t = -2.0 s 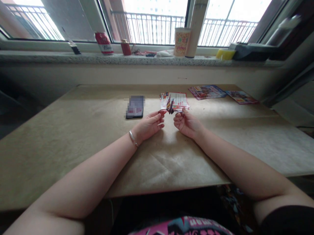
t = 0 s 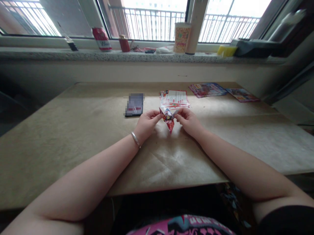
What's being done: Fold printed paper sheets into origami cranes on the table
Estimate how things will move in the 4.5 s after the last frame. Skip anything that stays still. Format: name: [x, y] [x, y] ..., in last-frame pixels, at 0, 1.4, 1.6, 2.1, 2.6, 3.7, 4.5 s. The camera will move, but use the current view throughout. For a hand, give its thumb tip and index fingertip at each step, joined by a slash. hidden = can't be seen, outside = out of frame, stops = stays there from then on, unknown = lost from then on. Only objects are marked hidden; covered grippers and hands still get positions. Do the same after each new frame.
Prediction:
left hand: [166, 114]/[164, 116] [170, 120]/[162, 112] [169, 119]/[162, 112] [171, 120]/[166, 119] [172, 120]/[169, 122] [169, 122]/[170, 122] [162, 111]/[160, 112]
right hand: [174, 116]/[176, 117] [175, 115]/[177, 118] [176, 110]/[180, 111] [174, 113]/[174, 115] [174, 113]/[174, 114] [179, 112]/[176, 113] [177, 111]/[173, 115]

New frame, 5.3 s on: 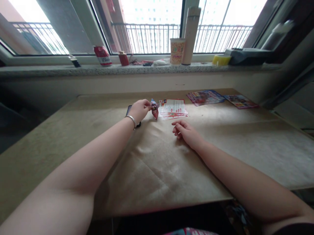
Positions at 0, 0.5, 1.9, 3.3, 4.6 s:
printed square paper sheet: [174, 107] [174, 107] [172, 108] [166, 130] [166, 145]
left hand: [150, 107]/[150, 108] [146, 105]/[144, 99] [159, 140]/[159, 130] [161, 141]/[163, 131] [159, 146]/[166, 139]
right hand: [174, 124]/[173, 125] [174, 125]/[173, 125] [183, 115]/[180, 113] [169, 146]/[166, 146] [175, 150]/[176, 151]

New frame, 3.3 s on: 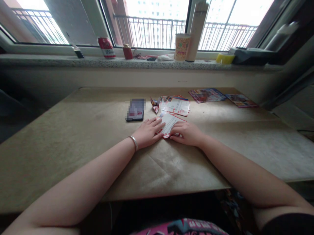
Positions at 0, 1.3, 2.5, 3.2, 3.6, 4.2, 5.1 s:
printed square paper sheet: [169, 123] [168, 137] [171, 132] [168, 131] [168, 130] [168, 129] [168, 124]
left hand: [164, 134]/[166, 125] [162, 139]/[169, 133] [168, 138]/[170, 129] [159, 137]/[167, 129] [164, 137]/[167, 128] [166, 136]/[168, 125] [157, 127]/[156, 117]
right hand: [172, 138]/[169, 139] [177, 142]/[178, 144] [177, 135]/[174, 132] [172, 136]/[168, 131] [174, 135]/[170, 130] [174, 133]/[170, 128] [178, 131]/[173, 123]

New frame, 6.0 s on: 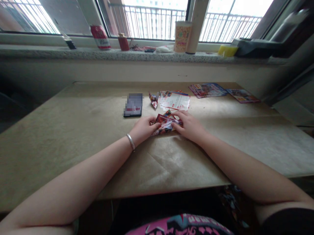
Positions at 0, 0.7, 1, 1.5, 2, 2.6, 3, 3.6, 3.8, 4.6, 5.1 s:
left hand: [161, 124]/[160, 124] [161, 122]/[160, 123] [163, 121]/[157, 125] [161, 120]/[161, 114] [161, 118]/[162, 117] [162, 118]/[163, 116] [162, 118]/[163, 116] [162, 119]/[163, 117] [161, 117]/[161, 117] [167, 131]/[168, 122] [166, 133]/[169, 123]
right hand: [173, 124]/[171, 115] [171, 124]/[170, 119] [170, 123]/[168, 117] [169, 122]/[169, 120] [170, 121]/[167, 118] [170, 121]/[166, 117] [170, 121]/[166, 117] [165, 116]/[164, 117] [163, 115]/[163, 117] [166, 114]/[166, 116] [167, 113]/[167, 114]

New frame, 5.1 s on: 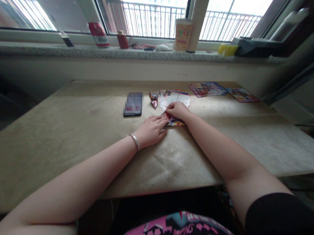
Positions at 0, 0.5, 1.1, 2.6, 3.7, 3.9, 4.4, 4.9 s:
left hand: [166, 132]/[169, 122] [166, 134]/[169, 126] [164, 135]/[170, 129] [164, 134]/[169, 129] [164, 134]/[169, 129] [164, 134]/[170, 128] [165, 133]/[171, 126] [160, 133]/[166, 127]
right hand: [167, 112]/[167, 113] [167, 112]/[167, 113] [168, 113]/[168, 112] [187, 127]/[183, 129] [179, 127]/[175, 128] [177, 127]/[172, 129] [176, 126]/[169, 126] [177, 126]/[172, 127]

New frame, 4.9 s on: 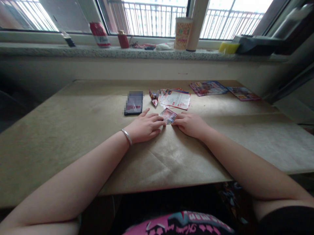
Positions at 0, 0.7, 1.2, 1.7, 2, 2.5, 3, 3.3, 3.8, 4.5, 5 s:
left hand: [160, 131]/[167, 125] [149, 127]/[155, 129] [146, 125]/[149, 129] [140, 124]/[143, 130] [141, 123]/[141, 126] [163, 125]/[165, 122] [162, 121]/[159, 123] [168, 123]/[164, 124] [164, 120]/[160, 121] [158, 118]/[156, 119] [163, 119]/[160, 121]
right hand: [177, 124]/[172, 126] [177, 125]/[172, 126] [178, 125]/[173, 126] [178, 125]/[173, 126] [177, 125]/[174, 126] [173, 124]/[171, 122] [171, 123]/[171, 124] [171, 124]/[170, 124] [177, 121]/[176, 121] [188, 118]/[187, 117] [173, 120]/[173, 122]

